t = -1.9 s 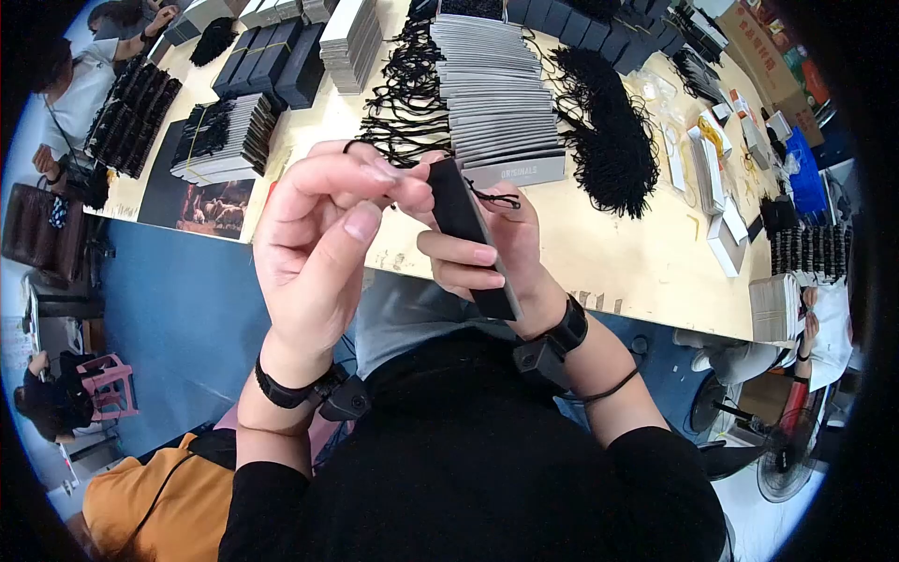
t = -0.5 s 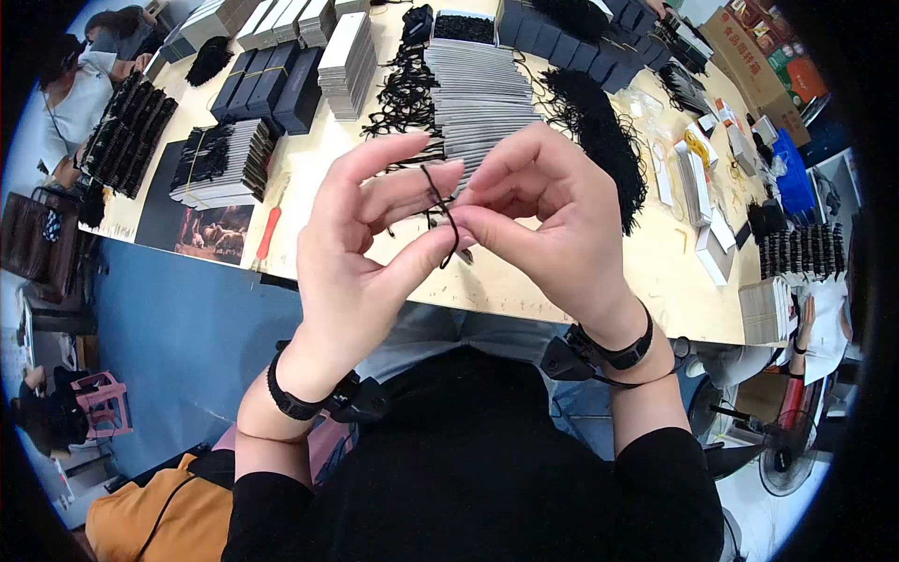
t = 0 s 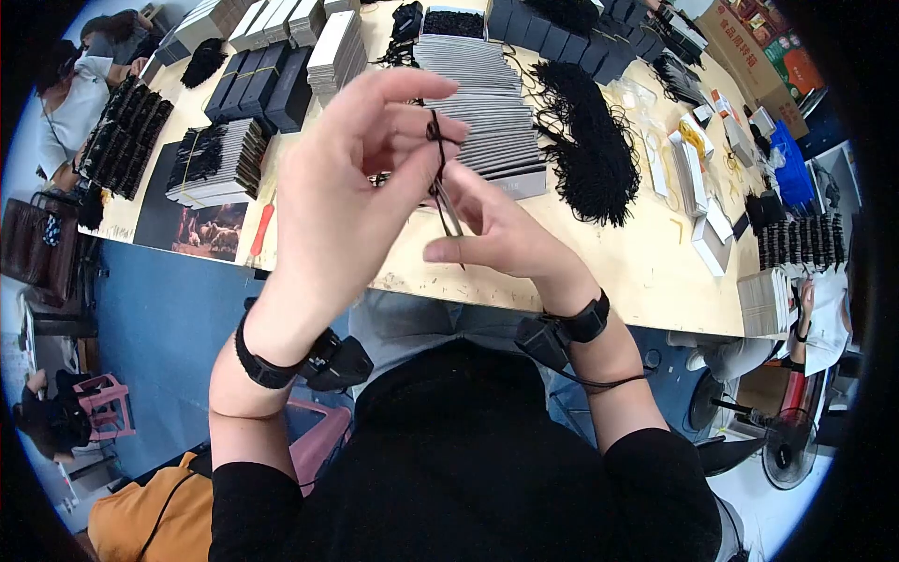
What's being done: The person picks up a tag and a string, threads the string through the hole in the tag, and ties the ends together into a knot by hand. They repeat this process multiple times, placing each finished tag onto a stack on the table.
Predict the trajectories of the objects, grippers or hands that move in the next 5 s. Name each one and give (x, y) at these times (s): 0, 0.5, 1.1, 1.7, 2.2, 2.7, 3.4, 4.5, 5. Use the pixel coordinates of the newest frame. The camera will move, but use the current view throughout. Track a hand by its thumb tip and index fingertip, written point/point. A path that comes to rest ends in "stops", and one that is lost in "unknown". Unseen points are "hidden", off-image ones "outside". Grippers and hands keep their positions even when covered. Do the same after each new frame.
black and grey hang tag: (448, 218) (452, 223) (425, 210) (434, 247) (456, 241) (456, 260) (487, 197) (499, 198) (499, 198)
black string: (438, 152) (402, 139) (390, 113) (426, 215) (363, 217) (367, 245) (402, 206) stops
left hand: (427, 148)/(440, 90) (384, 83)/(405, 90) (387, 8)/outside (433, 181)/(460, 151) (261, 172)/(266, 140) (260, 198)/(255, 165) (354, 182)/(356, 170) (347, 236)/(349, 234) (348, 251)/(352, 243)
right hand: (427, 257)/(412, 166) (482, 176)/(418, 246) (432, 270)/(386, 229) (402, 284)/(390, 222) (428, 264)/(453, 232) (459, 276)/(448, 260) (494, 197)/(496, 181) (611, 120)/(618, 125) (609, 105)/(617, 105)

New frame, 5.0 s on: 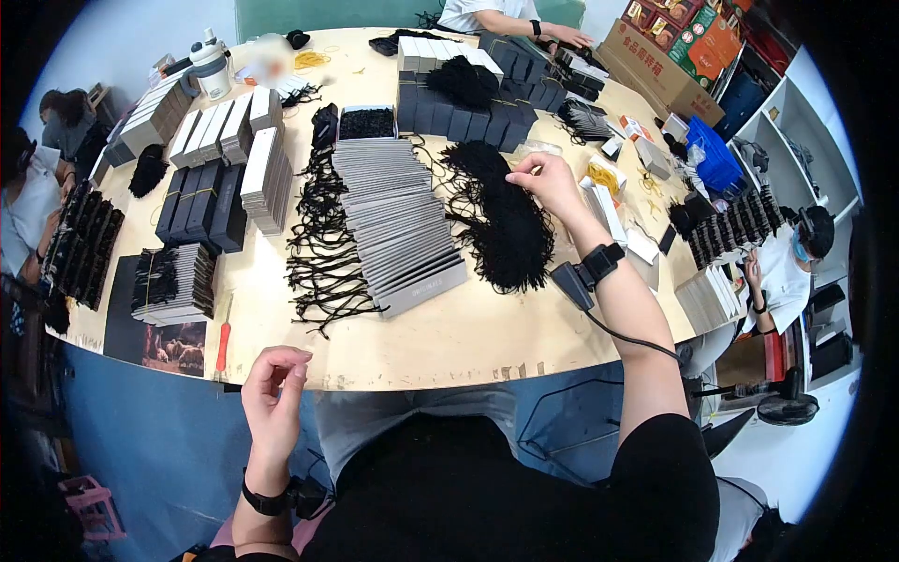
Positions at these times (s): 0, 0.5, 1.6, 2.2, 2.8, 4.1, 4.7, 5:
black string: hidden (548, 125) (203, 390) (177, 447) (193, 424) (326, 366) (332, 377) (332, 379)
small black bead: hidden hidden hidden hidden hidden (386, 296) (373, 326) (379, 334)
left hand: (301, 366)/(303, 359) (323, 363)/(332, 349) (158, 367)/(179, 367) (124, 408)/(139, 395) (170, 389)/(187, 386) (353, 336)/(374, 343) (361, 348)/(379, 355) (362, 355)/(379, 361)
right hand: (512, 178)/(520, 176) (552, 62)/(559, 68) (357, 123)/(365, 116) (378, 112)/(384, 108) (376, 115)/(380, 116) (401, 298)/(396, 287) (380, 340)/(385, 322) (381, 347)/(388, 329)

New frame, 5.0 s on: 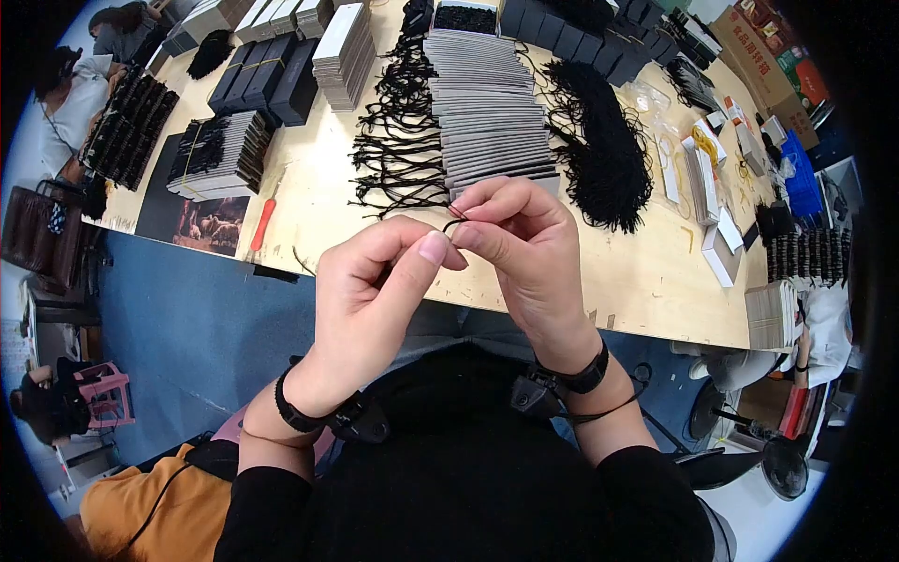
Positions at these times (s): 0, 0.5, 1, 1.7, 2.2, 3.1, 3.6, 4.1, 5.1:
black string: (386, 267) (386, 268) (384, 273) (450, 252) (449, 240) (434, 246) (439, 225) (432, 212) (487, 206)
small black bead: (462, 219) (449, 218) (453, 223) (451, 259) hidden hidden hidden hidden hidden
left hand: (434, 242)/(453, 256) (422, 245)/(430, 252) (422, 252)/(429, 258) (433, 253)/(444, 251) (437, 244)/(434, 248) (417, 237)/(412, 228) (405, 238)/(407, 227) (417, 242)/(414, 206) (416, 203)/(433, 208)
right hand: (461, 237)/(475, 216) (461, 247)/(472, 230) (458, 246)/(473, 229) (468, 263)/(464, 239) (476, 246)/(479, 230) (456, 234)/(439, 234) (438, 233)/(437, 232) (448, 218)/(450, 205) (457, 224)/(469, 214)

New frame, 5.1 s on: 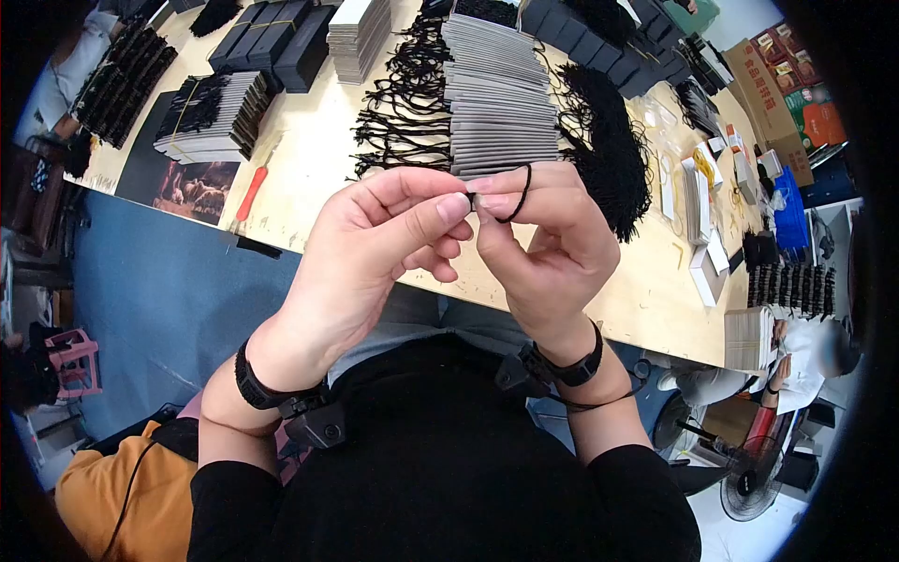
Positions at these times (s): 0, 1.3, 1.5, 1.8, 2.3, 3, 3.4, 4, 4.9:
black string: (517, 201) (336, 200) (386, 208) (401, 210) (423, 226) (466, 183) (465, 185) (457, 267) (452, 269)
left hand: (443, 187)/(458, 195) (300, 181)/(307, 176) (365, 197)/(369, 192) (378, 235)/(379, 229) (368, 257)/(366, 246) (296, 229)/(302, 219) (315, 209)/(317, 207) (402, 216)/(402, 211) (395, 224)/(401, 212)
right hand: (479, 214)/(499, 206) (636, 187)/(624, 179) (455, 213)/(405, 243) (513, 149)/(471, 155) (477, 166)/(448, 165) (648, 164)/(635, 139) (643, 170)/(631, 147) (471, 230)/(469, 219) (457, 252)/(456, 238)

